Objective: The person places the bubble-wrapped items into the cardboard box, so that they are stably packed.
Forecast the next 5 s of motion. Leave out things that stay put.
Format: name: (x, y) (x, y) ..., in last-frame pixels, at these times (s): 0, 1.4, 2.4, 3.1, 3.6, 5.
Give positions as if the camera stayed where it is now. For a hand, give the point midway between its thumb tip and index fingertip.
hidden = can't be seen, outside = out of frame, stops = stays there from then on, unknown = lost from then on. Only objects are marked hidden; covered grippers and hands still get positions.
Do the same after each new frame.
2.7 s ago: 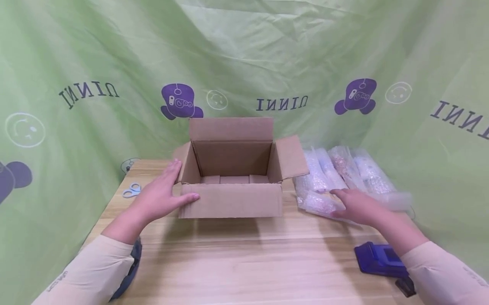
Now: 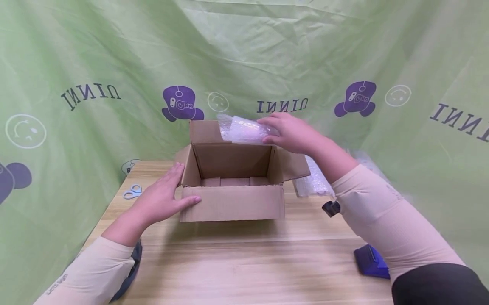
short bubble-wrapped packet: (249, 130) (237, 180) stops
white bubble-wrapped packet: (380, 203) (380, 203) (380, 203) (380, 203) (380, 208) (343, 156)
right hand: (260, 132) (241, 154) (329, 140) (371, 186) (382, 207) (349, 157)

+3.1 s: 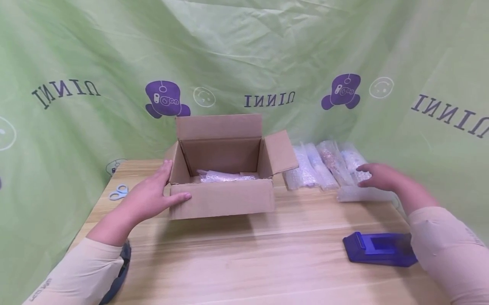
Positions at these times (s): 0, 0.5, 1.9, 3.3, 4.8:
white bubble-wrapped packet: (368, 194) (367, 198) (333, 148) (225, 160) hidden
right hand: (358, 177) (368, 197) (337, 150) (226, 155) (291, 120)

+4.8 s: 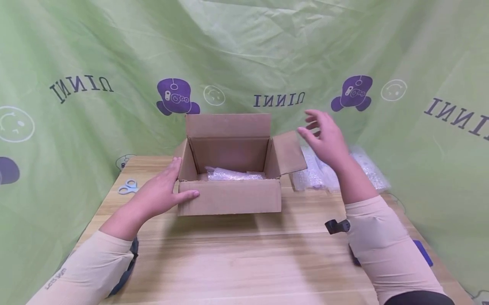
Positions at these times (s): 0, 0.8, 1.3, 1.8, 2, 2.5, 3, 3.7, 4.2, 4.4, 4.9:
bubble-wrapped packet with red label: (300, 178) (300, 178) (301, 177) (302, 176) (306, 172) (317, 164) (324, 150) (313, 119) (279, 125) (266, 136) (245, 148)
right hand: (301, 120) (307, 162) (306, 173) (312, 172) (315, 170) (327, 162) (340, 147) (340, 122) (309, 126) (295, 132) (271, 140)

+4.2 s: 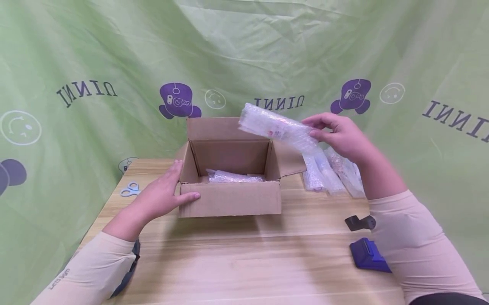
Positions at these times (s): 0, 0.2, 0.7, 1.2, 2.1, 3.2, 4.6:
bubble-wrapped packet with red label: (278, 128) (265, 138) (245, 150) (239, 145) (240, 169) stops
right hand: (307, 128) (293, 135) (270, 142) (262, 137) (256, 141) (265, 143) (311, 177)

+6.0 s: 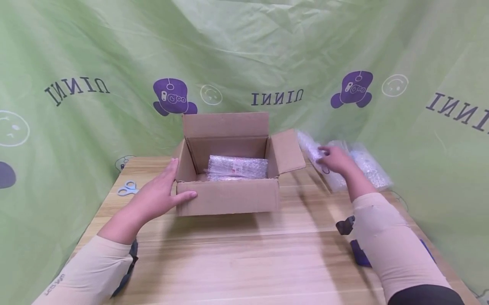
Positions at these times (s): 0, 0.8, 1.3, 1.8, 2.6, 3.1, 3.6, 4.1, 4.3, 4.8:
pale lilac bubble-wrapped roll: (313, 152) (274, 101) (230, 125) (227, 153) (230, 173) stops
bluish bubble-wrapped roll: (335, 180) (335, 180) (335, 180) (335, 180) (335, 180) (335, 180) (335, 180) (325, 165) stops
right hand: (319, 154) (290, 112) (251, 135) (248, 157) (248, 155) (285, 116) (322, 136) (327, 161) (328, 165) (329, 167)

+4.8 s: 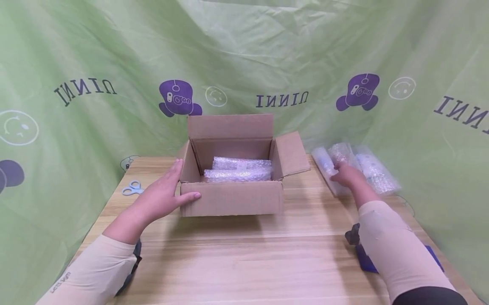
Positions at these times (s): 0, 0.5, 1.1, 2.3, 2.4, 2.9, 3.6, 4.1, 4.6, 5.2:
bluish bubble-wrapped roll: (329, 169) (326, 149) (301, 115) (238, 177) (238, 178) (243, 177) stops
pink bubble-wrapped packet: (344, 156) (344, 156) (344, 156) (344, 156) (344, 156) (344, 156) (344, 156) (344, 156) (347, 168) hidden
right hand: (333, 170) (332, 150) (316, 122) (251, 176) (252, 177) (256, 160) (332, 118) (351, 150) (356, 171) unknown

